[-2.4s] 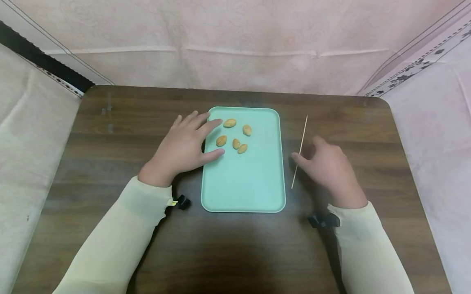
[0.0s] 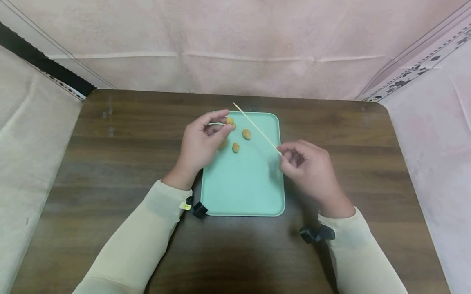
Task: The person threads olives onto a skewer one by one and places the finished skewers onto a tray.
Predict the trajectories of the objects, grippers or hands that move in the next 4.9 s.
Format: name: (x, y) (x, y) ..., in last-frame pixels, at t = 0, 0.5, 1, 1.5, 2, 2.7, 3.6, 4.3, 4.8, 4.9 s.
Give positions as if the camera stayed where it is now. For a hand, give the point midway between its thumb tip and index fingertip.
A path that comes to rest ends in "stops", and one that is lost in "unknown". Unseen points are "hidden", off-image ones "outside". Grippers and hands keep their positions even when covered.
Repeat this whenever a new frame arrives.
wooden skewer: (263, 135) (252, 140) (251, 141) (252, 142) (252, 144) (250, 140) (251, 140) (262, 141) stops
green olive: (230, 122) (214, 109) (213, 108) (215, 110) (219, 115) (245, 135) (261, 150) (271, 149) stops
green olive: (222, 145) (222, 145) (222, 145) (222, 145) (222, 145) (222, 145) (222, 145) (222, 145) (222, 138) (223, 133)
left hand: (229, 119) (214, 108) (211, 108) (214, 111) (219, 116) (244, 136) (260, 152) (221, 142) (223, 137) (223, 133)
right hand: (280, 154) (273, 159) (271, 160) (271, 160) (268, 161) (267, 159) (269, 158) (278, 158) stops

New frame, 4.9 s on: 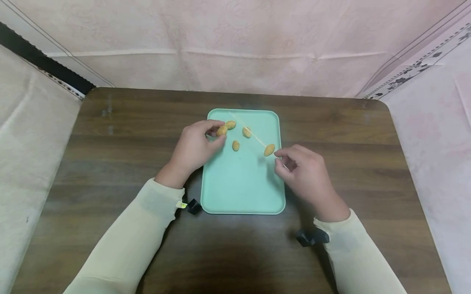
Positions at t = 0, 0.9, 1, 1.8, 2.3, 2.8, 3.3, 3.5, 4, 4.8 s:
wooden skewer: (260, 141) (257, 146) (257, 146) (257, 147) (256, 147) (257, 147) (254, 149) (253, 148) (251, 148) (249, 143)
green olive: (269, 150) (270, 155) (270, 155) (269, 156) (270, 156) (269, 156) (265, 158) (264, 157) (263, 156) (258, 151)
green olive: (222, 131) (218, 117) (218, 116) (216, 117) (216, 118) (215, 118) (217, 121) (216, 122) (218, 124) (229, 128)
left hand: (223, 131) (216, 116) (217, 115) (218, 118) (217, 119) (217, 119) (217, 122) (217, 123) (219, 124) (231, 129)
right hand: (276, 159) (278, 163) (279, 163) (278, 165) (279, 165) (279, 165) (274, 166) (273, 166) (272, 165) (267, 160)

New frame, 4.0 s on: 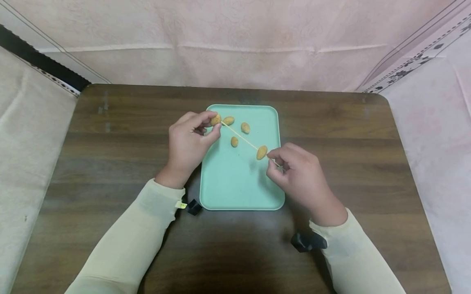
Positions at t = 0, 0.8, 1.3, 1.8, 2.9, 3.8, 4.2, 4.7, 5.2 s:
wooden skewer: (250, 145) (248, 139) (250, 138) (253, 135) (263, 137) (266, 139) (261, 144) (259, 145) (258, 146)
green olive: (262, 153) (257, 147) (259, 146) (261, 144) (273, 146) (277, 151) (275, 155) (273, 157) (271, 158)
green olive: (216, 120) (227, 125) (241, 132) (251, 138) (262, 139) (266, 144) (264, 149) (261, 151) (259, 151)
green olive: (234, 141) (234, 141) (234, 141) (234, 141) (234, 141) (228, 121) (222, 115) stops
left hand: (217, 120) (229, 125) (242, 132) (253, 139) (233, 140) (225, 121) (221, 115) stops
right hand: (271, 161) (266, 157) (268, 154) (270, 153) (281, 154) (284, 159) (283, 163) (280, 166) (279, 166)

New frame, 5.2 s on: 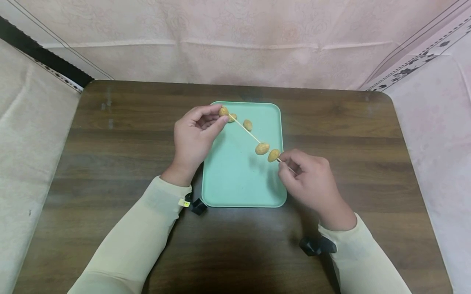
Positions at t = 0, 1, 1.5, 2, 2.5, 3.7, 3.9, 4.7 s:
wooden skewer: (261, 143) (257, 143) (261, 144) (270, 140) (269, 141) (264, 146) stops
green olive: (274, 155) (268, 153) (271, 152) (281, 148) (280, 149) (278, 156) (278, 156) (273, 157)
green olive: (262, 149) (256, 145) (259, 147) (271, 141) (270, 144) (267, 150) (267, 150) (262, 150)
green olive: (224, 112) (245, 133) (250, 136) (262, 132) (261, 134) (256, 140) (256, 140) (252, 141)
left hand: (223, 112) (245, 134) (250, 137) (231, 116) (231, 119) (226, 111) stops
right hand: (282, 164) (274, 162) (278, 161) (287, 156) (287, 156) (285, 163) (284, 164) (279, 165)

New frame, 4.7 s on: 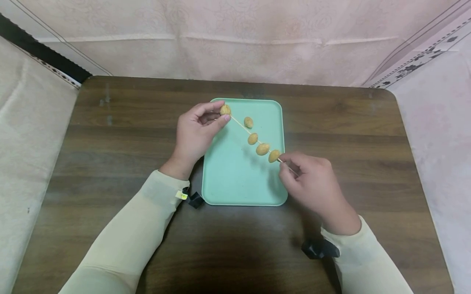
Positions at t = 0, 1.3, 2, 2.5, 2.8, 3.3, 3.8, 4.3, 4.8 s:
wooden skewer: (263, 145) (253, 138) (267, 127) (283, 128) (284, 131) (283, 131) (276, 138) (271, 141) (271, 141)
green olive: (274, 156) (264, 148) (280, 140) (294, 140) (296, 143) (296, 144) (290, 149) (285, 152) (285, 152)
green olive: (263, 149) (253, 142) (269, 132) (285, 133) (287, 137) (285, 137) (280, 143) (274, 145) (274, 145)
green olive: (252, 139) (245, 130) (261, 121) (276, 123) (278, 127) (278, 127) (270, 133) (264, 136) (264, 136)
green olive: (225, 110) (238, 120) (251, 111) (268, 113) (270, 117) (270, 118) (261, 124) (255, 127) (255, 127)
green olive: (249, 123) (249, 123) (249, 123) (249, 123) (250, 121) (250, 119) (241, 109) stops
left hand: (225, 110) (238, 120) (243, 115) (250, 119) (250, 122) (250, 118) (240, 110) (236, 109) (235, 108)
right hand: (281, 164) (270, 158) (285, 147) (299, 148) (300, 151) (300, 151) (294, 156) (289, 159) (289, 158)

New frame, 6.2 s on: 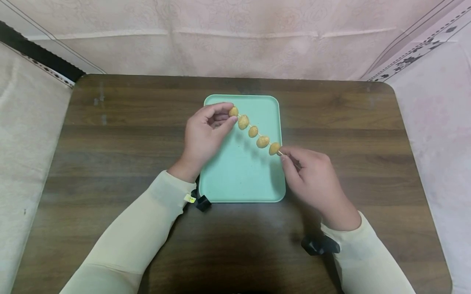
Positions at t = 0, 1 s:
green olive: (233, 113) (238, 121)
left hand: (234, 113) (238, 122)
right hand: (280, 156) (278, 167)

